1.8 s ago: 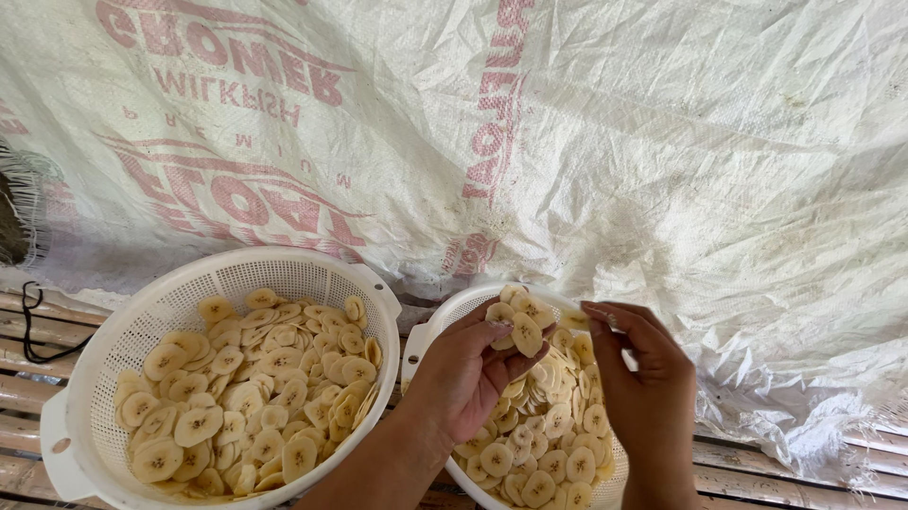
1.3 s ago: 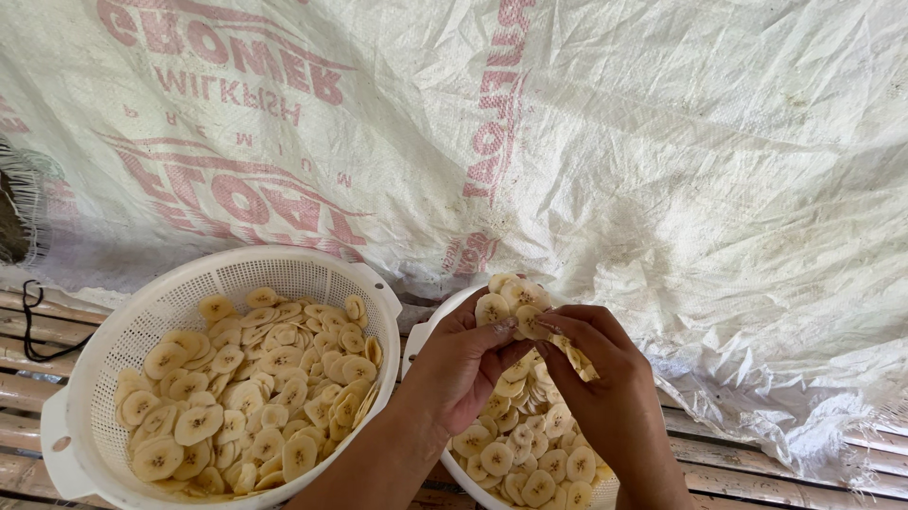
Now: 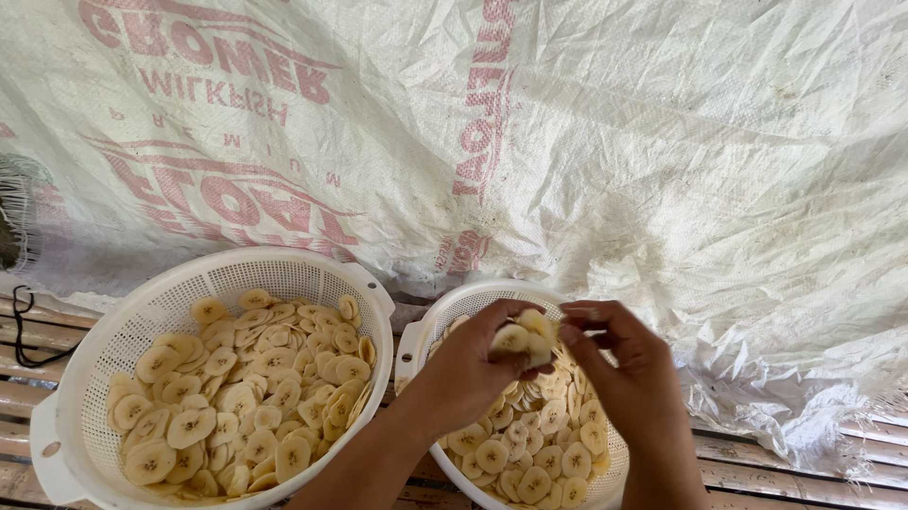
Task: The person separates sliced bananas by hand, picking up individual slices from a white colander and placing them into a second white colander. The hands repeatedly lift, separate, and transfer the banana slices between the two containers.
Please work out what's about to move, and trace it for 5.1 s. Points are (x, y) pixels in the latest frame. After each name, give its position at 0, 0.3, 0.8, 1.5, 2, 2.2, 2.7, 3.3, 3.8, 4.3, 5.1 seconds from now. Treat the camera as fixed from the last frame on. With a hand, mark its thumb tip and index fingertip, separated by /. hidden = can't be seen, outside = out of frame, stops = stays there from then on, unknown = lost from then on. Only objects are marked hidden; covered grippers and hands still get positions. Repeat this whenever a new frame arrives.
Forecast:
bunch of banana slices: (522, 337) (520, 344) (525, 332) (542, 335) (534, 328) (543, 332) hidden hidden hidden hidden hidden
bunch of banana slices: hidden hidden hidden hidden hidden hidden hidden hidden (317, 266) (497, 323) (496, 324)
left hand: (532, 356)/(541, 318) (530, 362)/(543, 327) (508, 304)/(552, 292) (525, 337)/(522, 283) (528, 331)/(526, 320) (539, 348)/(541, 323) (302, 319)/(345, 306) (321, 317)/(343, 313) (321, 279)/(328, 266) (502, 348)/(511, 317) (485, 324)/(504, 318)
right hand: (566, 338)/(562, 324) (593, 333)/(586, 319) (528, 351)/(532, 329) (554, 343)/(552, 310) (587, 336)/(580, 320) (555, 346)/(552, 324) (587, 323)/(577, 312) (591, 319)/(579, 310) (539, 337)/(530, 327) (533, 342)/(545, 295) (526, 346)/(526, 310)

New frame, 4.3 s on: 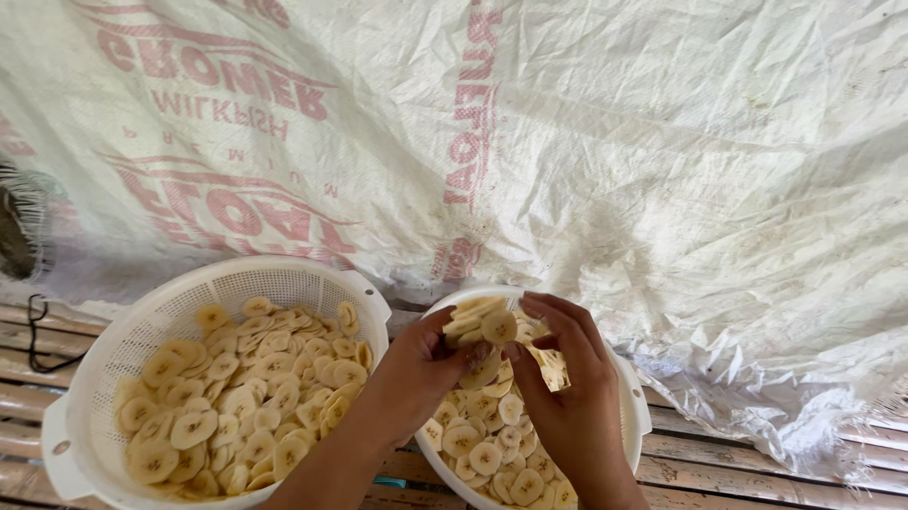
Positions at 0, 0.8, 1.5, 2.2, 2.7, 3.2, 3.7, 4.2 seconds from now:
bunch of banana slices: (480, 329) (481, 330) (460, 309) (478, 327) (474, 322) (466, 311) (470, 317) (457, 311)
left hand: (485, 354)/(496, 323) (472, 330)/(492, 324) (454, 318)/(470, 303) (467, 323)/(489, 315) (461, 326)/(486, 315) (463, 324)/(479, 310) (469, 331)/(484, 309) (459, 324)/(469, 300)
right hand: (513, 348)/(523, 301) (508, 351)/(509, 316) (568, 318)/(565, 293) (552, 320)/(550, 303) (503, 356)/(506, 334) (499, 362)/(499, 330) (493, 362)/(509, 333) (546, 334)/(546, 318)

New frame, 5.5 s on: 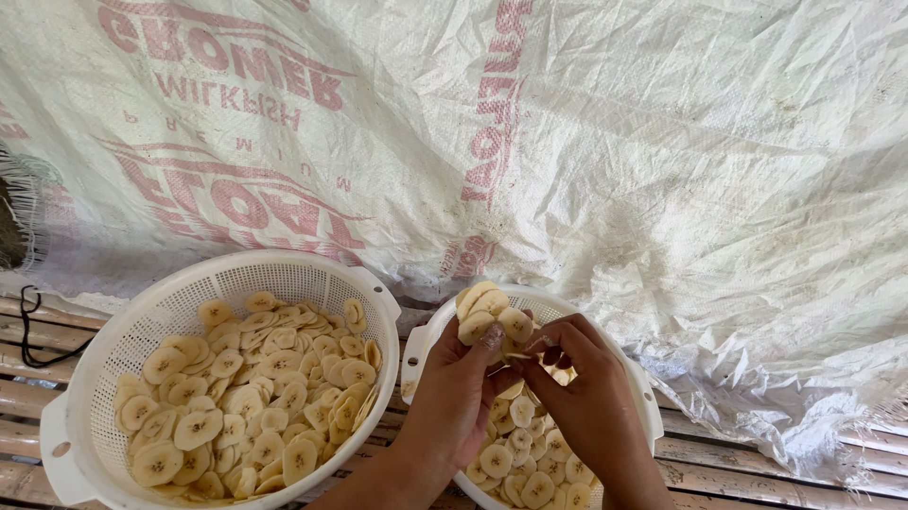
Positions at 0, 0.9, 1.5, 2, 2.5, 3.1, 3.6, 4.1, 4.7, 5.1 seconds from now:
bunch of banana slices: (492, 316) (510, 332) (516, 336) (506, 325) (508, 323) (521, 332) (505, 314) (507, 311) (486, 306) (484, 305)
left hand: (492, 327)/(500, 308) (520, 361)/(523, 319) (520, 366)/(527, 326) (509, 351)/(513, 313) (510, 352)/(520, 308) (530, 362)/(541, 329) (488, 323)/(510, 300) (504, 339)/(523, 311) (484, 321)/(502, 295) (481, 321)/(498, 295)
right hand: (528, 367)/(534, 346) (539, 358)/(546, 345) (547, 359)/(552, 352) (546, 355)/(545, 323) (601, 328)/(595, 303) (527, 357)/(534, 343) (546, 342)/(546, 318) (520, 361)/(532, 323) (533, 370)/(536, 351) (517, 368)/(518, 324)

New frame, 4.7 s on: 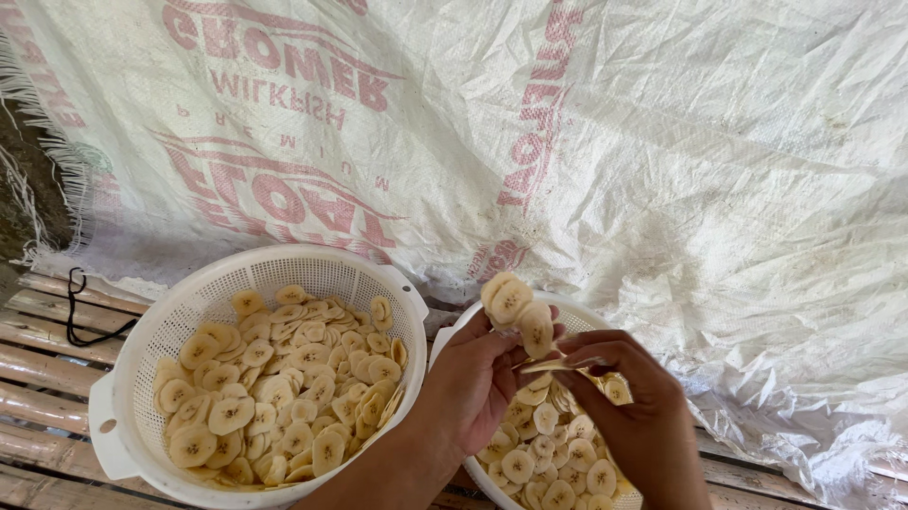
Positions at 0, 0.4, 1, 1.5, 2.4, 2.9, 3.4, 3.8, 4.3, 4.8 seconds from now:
bunch of banana slices: (516, 310) (515, 309) (523, 308) (528, 307) (540, 323) (554, 350) (541, 324) stops
left hand: (514, 324)/(533, 300) (511, 325)/(528, 300) (532, 332)/(539, 304) (509, 311)/(544, 309) (524, 321)/(549, 313) (547, 360)/(564, 335) (527, 338)/(545, 313) (524, 334)/(546, 312) (536, 340)/(547, 314) (512, 322)/(536, 312)
right hand: (562, 377)/(566, 358) (546, 374)/(549, 330) (602, 347)/(604, 324) (621, 354)/(619, 335) (615, 344)/(612, 321) (575, 364)/(575, 327) (619, 347)/(631, 315) (550, 363)/(555, 328) (576, 351)/(571, 331) (558, 370)/(550, 330)

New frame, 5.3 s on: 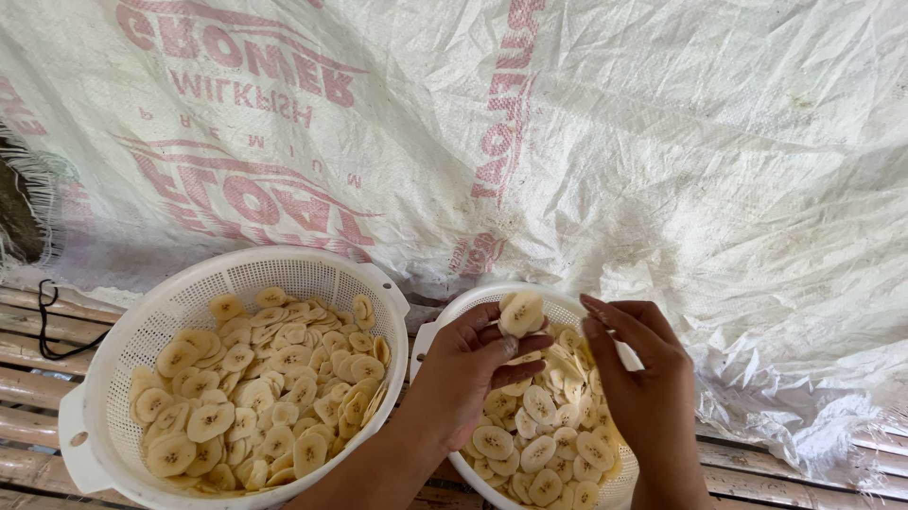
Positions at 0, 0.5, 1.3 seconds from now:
bunch of banana slices: (521, 313) (540, 329) (529, 324)
left hand: (514, 337)/(526, 311) (524, 345)/(542, 327) (511, 327)/(531, 322)
right hand: (589, 327)/(588, 299) (553, 347)/(564, 306) (610, 324)/(600, 320)

